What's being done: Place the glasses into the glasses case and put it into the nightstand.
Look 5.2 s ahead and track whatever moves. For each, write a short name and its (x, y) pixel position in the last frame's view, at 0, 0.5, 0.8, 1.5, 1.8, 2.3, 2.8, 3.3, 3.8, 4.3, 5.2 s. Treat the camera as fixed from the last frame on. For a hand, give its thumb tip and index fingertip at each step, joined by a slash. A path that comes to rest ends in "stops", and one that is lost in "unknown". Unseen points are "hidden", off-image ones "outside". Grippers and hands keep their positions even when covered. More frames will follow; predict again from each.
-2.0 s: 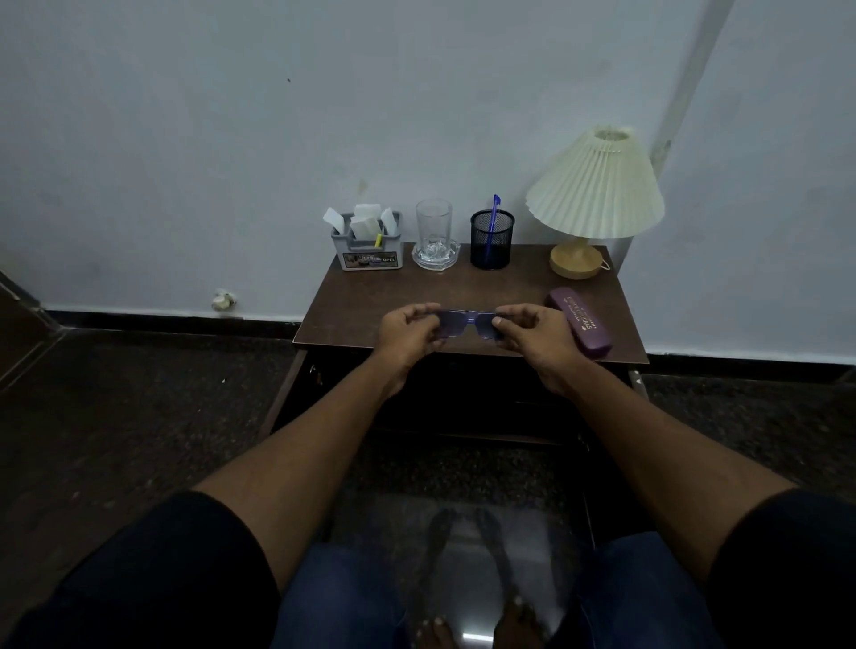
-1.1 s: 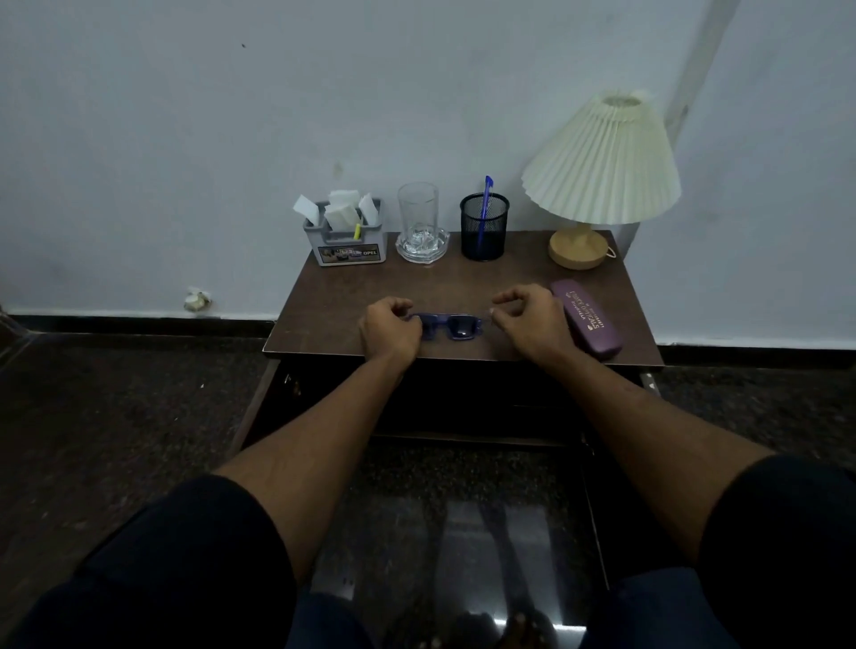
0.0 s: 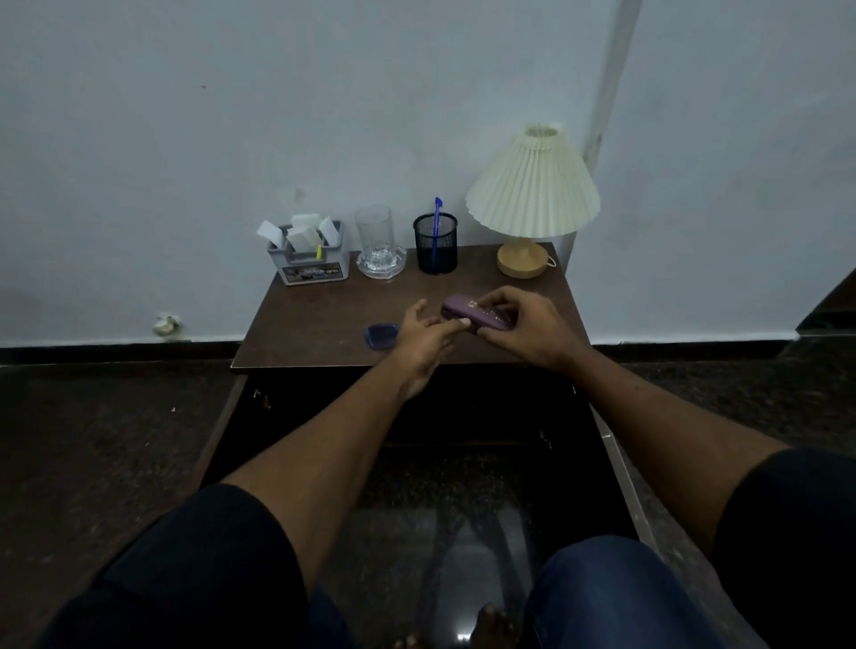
blue-framed glasses: (391, 336) (391, 336) (391, 336) (392, 337) (396, 333) (397, 337) (385, 342) (393, 379) (416, 374) hidden hidden
maroon glasses case: (479, 314) (403, 350) (395, 352) (387, 410) (393, 409) (392, 404) (387, 383) (394, 361) (414, 362) (425, 377) (428, 384)
left hand: (470, 323)/(431, 302) (392, 370)/(387, 332) (371, 387)/(352, 318) (363, 448)/(344, 379) (370, 443)/(352, 381) (373, 438)/(351, 377) (377, 419)/(343, 357) (385, 408)/(350, 337) (391, 403)/(367, 336) (390, 382)/(381, 356) (404, 374)/(390, 366)
right hand: (482, 335)/(481, 305) (409, 370)/(404, 341) (393, 322)/(398, 318) (406, 338)/(405, 337) (399, 336)/(399, 317) (402, 339)/(403, 328) (386, 348)/(385, 336) (400, 386)/(398, 371) (474, 331)/(471, 339) (454, 360)/(457, 358) (444, 371)/(452, 365)

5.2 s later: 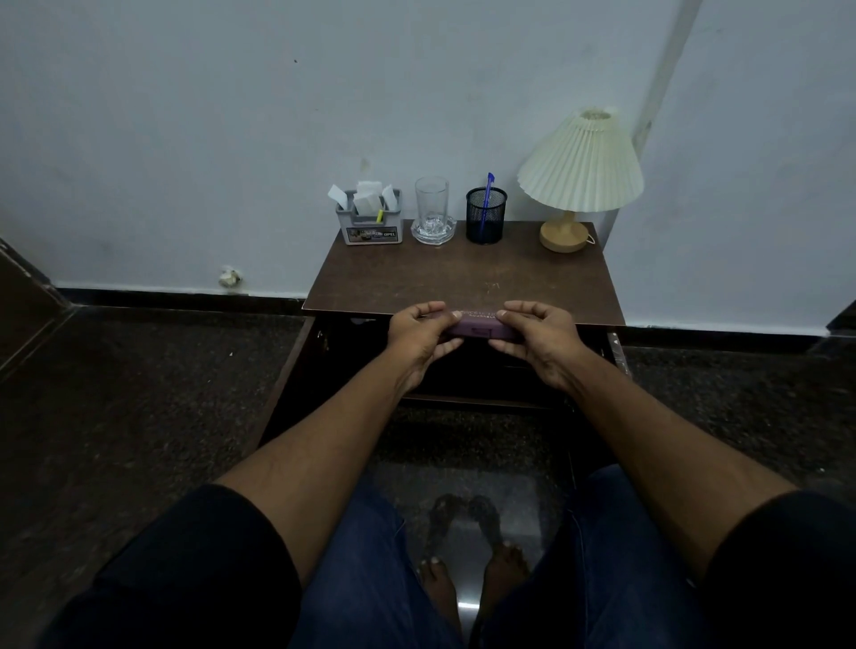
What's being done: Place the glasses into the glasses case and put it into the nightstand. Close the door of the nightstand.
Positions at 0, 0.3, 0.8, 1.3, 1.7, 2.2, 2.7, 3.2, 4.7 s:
maroon glasses case: (480, 325) (474, 317) (485, 317) (509, 361) (512, 367) hidden hidden hidden (522, 341)
dark brown nightstand door: (300, 381) (300, 381) (300, 381) (300, 381) (300, 381) (300, 381) (300, 381) (300, 381) (347, 396)
dark brown nightstand door: (609, 375) (609, 375) (609, 375) (609, 375) (609, 375) (609, 375) (609, 375) (609, 375) (588, 420)
left hand: (461, 315)/(448, 309) (455, 302)/(446, 308) (460, 311)/(453, 304) (484, 368)/(480, 350) (485, 368)/(478, 368) (492, 353)/(485, 352) (496, 345)/(495, 346) (399, 376)/(402, 371) (356, 431)/(355, 439)
right hand: (495, 315)/(501, 312) (494, 311)/(498, 308) (507, 311)/(507, 311) (537, 356)/(541, 349) (535, 369)/(545, 360) (542, 341)/(545, 344) (545, 342)/(550, 346) (537, 356)/(538, 353) (589, 474)/(583, 489)

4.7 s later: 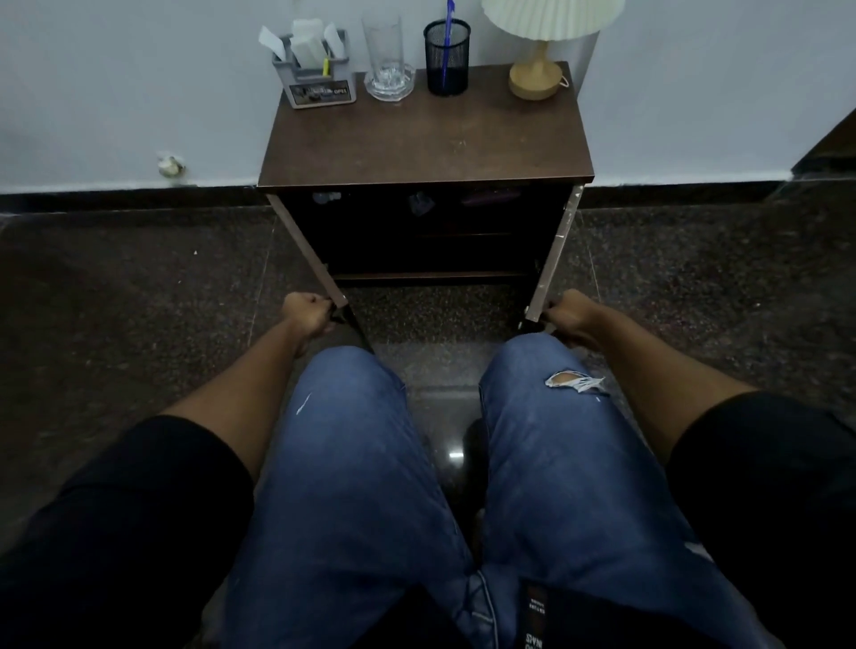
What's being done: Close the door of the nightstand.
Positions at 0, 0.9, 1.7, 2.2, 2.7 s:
dark brown nightstand door: (321, 274) (343, 249) (350, 231) stops
dark brown nightstand door: (551, 268) (503, 237) (505, 222) stops
left hand: (334, 304)/(334, 310) (388, 254)/(386, 260) (405, 214)/(404, 222) (403, 206)/(404, 217) (411, 224)/(418, 233)
right hand: (552, 318)/(546, 330) (451, 250)/(453, 266) (442, 213)/(443, 228) (442, 209)/(444, 222) (429, 217)/(440, 220)

